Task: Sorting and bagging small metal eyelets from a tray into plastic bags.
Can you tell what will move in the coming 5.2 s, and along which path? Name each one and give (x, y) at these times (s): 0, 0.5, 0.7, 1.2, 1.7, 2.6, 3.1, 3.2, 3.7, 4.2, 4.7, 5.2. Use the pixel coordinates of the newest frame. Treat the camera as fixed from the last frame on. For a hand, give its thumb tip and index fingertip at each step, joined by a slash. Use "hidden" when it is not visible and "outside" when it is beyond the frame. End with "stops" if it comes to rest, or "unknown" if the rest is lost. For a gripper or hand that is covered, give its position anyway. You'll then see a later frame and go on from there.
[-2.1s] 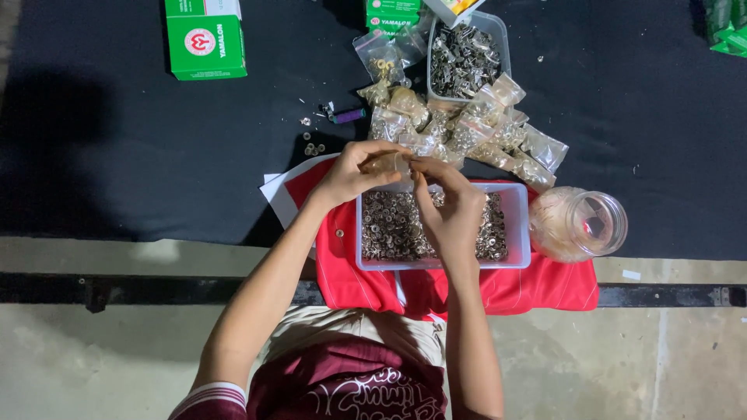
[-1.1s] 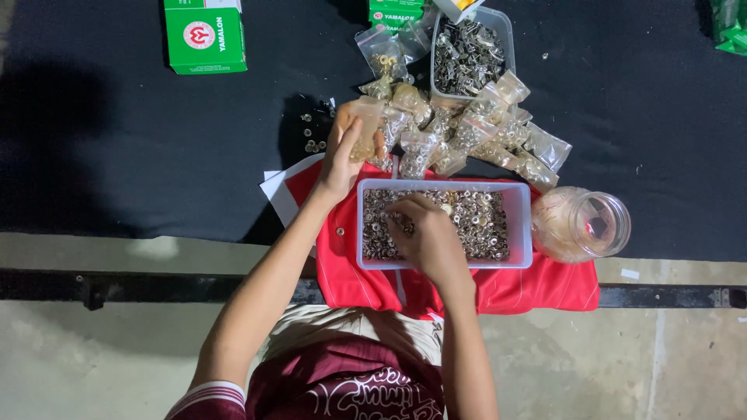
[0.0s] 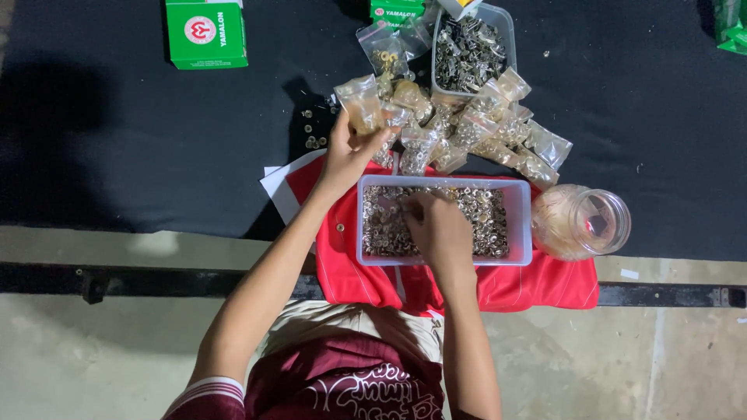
small clear zip bag of gold eyelets: (361, 105) (369, 109) (367, 107) (373, 106) (382, 118) (378, 129) (373, 129) (374, 131) (386, 141) (389, 143) (382, 141) (383, 140)
left hand: (390, 136)/(378, 108) (396, 137)/(382, 118) (388, 133)/(377, 116) (384, 130)/(384, 118) (382, 118)/(379, 108) (388, 129)/(388, 127) (385, 132)/(372, 124) (362, 132)/(369, 137) (374, 138)/(382, 130) (387, 138)/(407, 135) (364, 123)/(399, 141) (368, 121)/(400, 132)
right hand: (407, 219)/(407, 206) (373, 234)/(365, 222) (391, 215)/(390, 202) (414, 236)/(417, 223) (377, 245)/(372, 233) (411, 222)/(410, 213) (387, 222)/(385, 211) (389, 220)/(385, 211) (409, 216)/(406, 199) (398, 217)/(389, 203) (389, 209)/(383, 204) (391, 210)/(389, 204)

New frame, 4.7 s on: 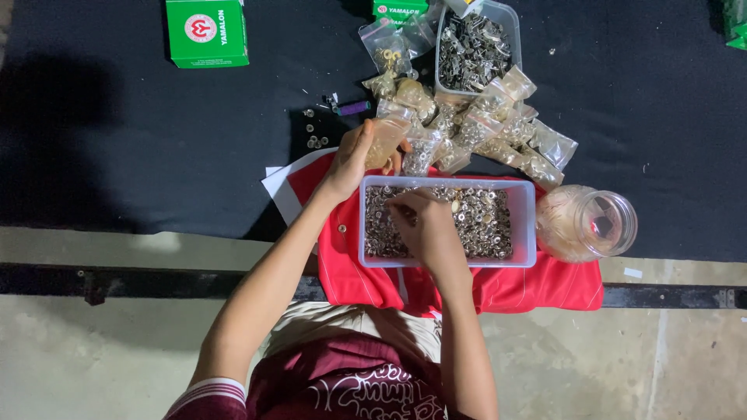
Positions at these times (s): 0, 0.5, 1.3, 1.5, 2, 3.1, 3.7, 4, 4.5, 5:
small clear zip bag of gold eyelets: (384, 141) (385, 140) (393, 153) (394, 161) (394, 157) (367, 138) (379, 136) (382, 151) (368, 137) (369, 136)
left hand: (366, 122)/(401, 141) (370, 121)/(402, 132) (410, 168)/(416, 139) (411, 177)/(416, 143) (405, 165)/(414, 137) (369, 122)/(372, 119) (362, 122)/(385, 116) (396, 154)/(405, 130) (354, 119)/(375, 111) (350, 119)/(372, 115)
right hand: (391, 210)/(385, 204) (393, 210)/(391, 205) (447, 179)/(445, 171) (425, 167)/(417, 154) (417, 161)/(409, 161) (407, 205)/(408, 198) (414, 196)/(417, 188) (419, 188)/(423, 182) (404, 191)/(398, 187) (370, 220)/(368, 193)

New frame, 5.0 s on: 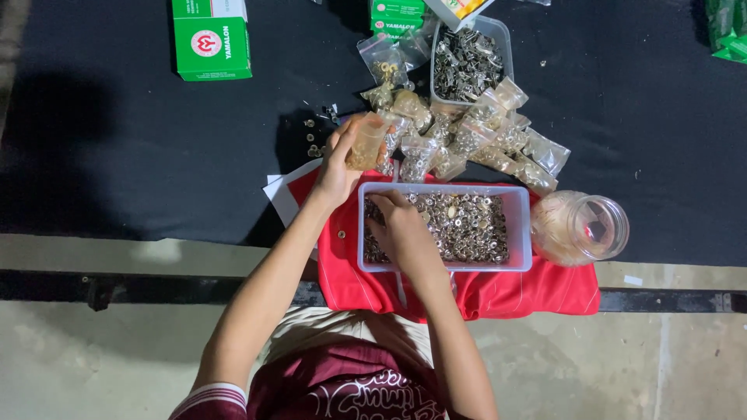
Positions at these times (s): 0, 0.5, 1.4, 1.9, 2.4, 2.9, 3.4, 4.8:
small clear zip bag of gold eyelets: (368, 142) (372, 145) (370, 146) (387, 164) (385, 163) (373, 141) (371, 146) (386, 161)
left hand: (349, 126)/(371, 123) (352, 130)/(371, 126) (356, 129)/(381, 127) (401, 164)/(413, 151) (397, 166)/(408, 151) (354, 128)/(383, 118) (342, 118)/(386, 122) (406, 170)/(387, 180)
right hand: (369, 224)/(367, 198) (388, 217)/(388, 205) (368, 206)/(364, 201) (428, 177)/(426, 174) (398, 161)/(399, 159) (386, 216)/(385, 206) (378, 210)/(377, 200) (412, 165)/(410, 166)

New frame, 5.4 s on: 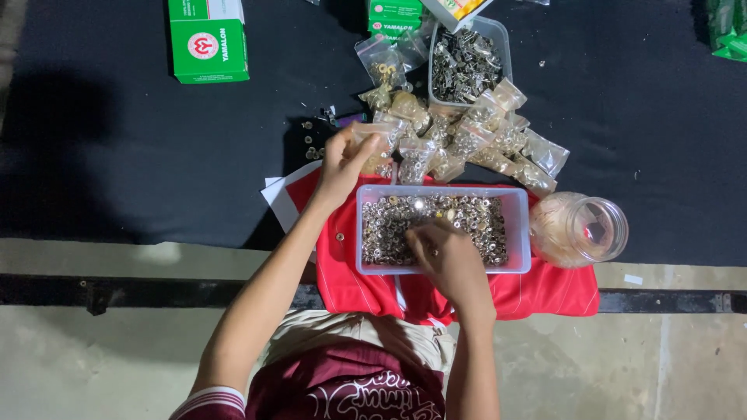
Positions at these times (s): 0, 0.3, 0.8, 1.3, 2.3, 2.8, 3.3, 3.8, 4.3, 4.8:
small clear zip bag of gold eyelets: (372, 149) (380, 152) (357, 133) (365, 131) (424, 206) (422, 204) (391, 161) (391, 194) (405, 188) (407, 192)
left hand: (380, 140)/(377, 143) (388, 143)/(387, 149) (357, 136)/(339, 109) (356, 131)/(367, 122) (432, 226)/(443, 193) (432, 225)/(442, 190) (403, 167)/(398, 136) (402, 202)/(405, 177) (419, 191)/(421, 170) (424, 202)/(423, 175)
right hand: (405, 241)/(407, 239) (414, 233)/(414, 229) (452, 233)/(457, 222) (422, 226)/(423, 217) (460, 212)/(460, 212) (452, 209)/(456, 209) (425, 216)/(427, 205) (420, 229)/(417, 216) (407, 212)/(408, 208) (435, 219)/(439, 216)

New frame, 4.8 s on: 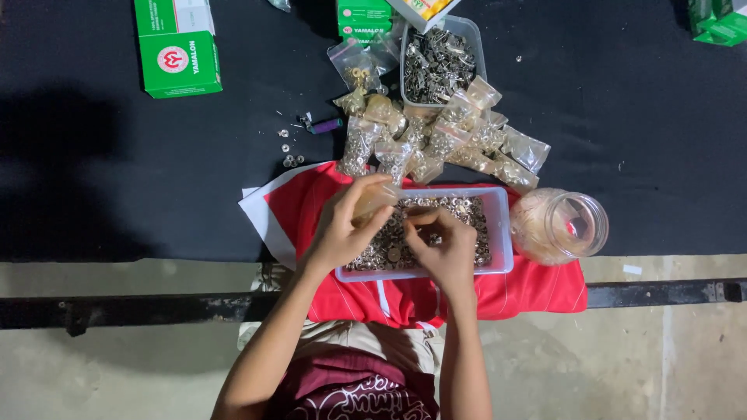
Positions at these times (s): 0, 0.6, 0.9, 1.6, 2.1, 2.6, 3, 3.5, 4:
small clear zip bag of gold eyelets: (373, 201) (325, 210) (328, 205) (336, 204) (316, 183) (312, 182) (335, 192) (324, 182) (312, 178)
left hand: (390, 210)/(389, 182) (329, 221)/(328, 183) (348, 204)/(318, 176) (350, 202)/(340, 183) (302, 173)/(310, 167) (288, 174)/(310, 166) (341, 197)/(332, 176) (312, 186)/(314, 173) (303, 176)/(293, 165)
right hand: (407, 225)/(410, 223) (374, 218)/(375, 212) (377, 208)/(381, 207) (387, 199)/(381, 195) (383, 227)/(380, 216) (378, 224)/(379, 216) (384, 207)/(383, 202) (382, 197)/(377, 186) (354, 222)/(346, 210)

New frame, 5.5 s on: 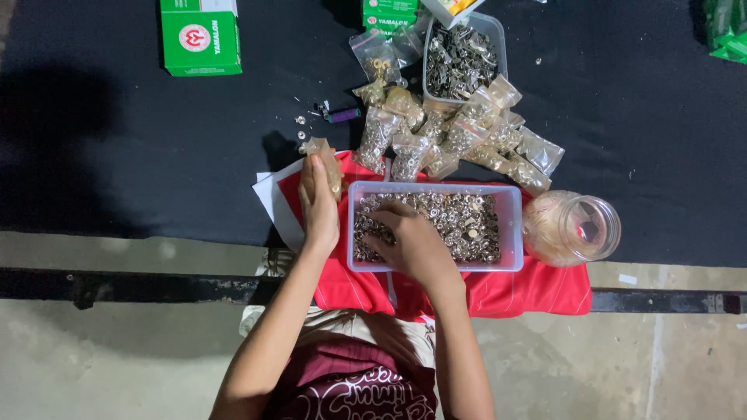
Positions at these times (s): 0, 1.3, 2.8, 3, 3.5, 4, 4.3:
small clear zip bag of gold eyelets: (326, 167) (329, 162) (355, 187) (365, 192) (330, 176) (331, 168) (352, 181)
small gold eyelet: hidden hidden hidden hidden (362, 209) (364, 210) (397, 198)
left hand: (310, 171)/(327, 167) (354, 155)/(322, 145) (376, 195)/(356, 166) (385, 204)/(367, 171) (346, 176)/(337, 155) (325, 172)/(335, 157) (363, 194)/(358, 166)
right hand: (368, 239)/(366, 215) (375, 228)/(370, 214) (410, 213)/(412, 202) (418, 208)/(411, 198) (390, 203)/(387, 198) (368, 223)/(367, 217) (396, 201)/(399, 200)

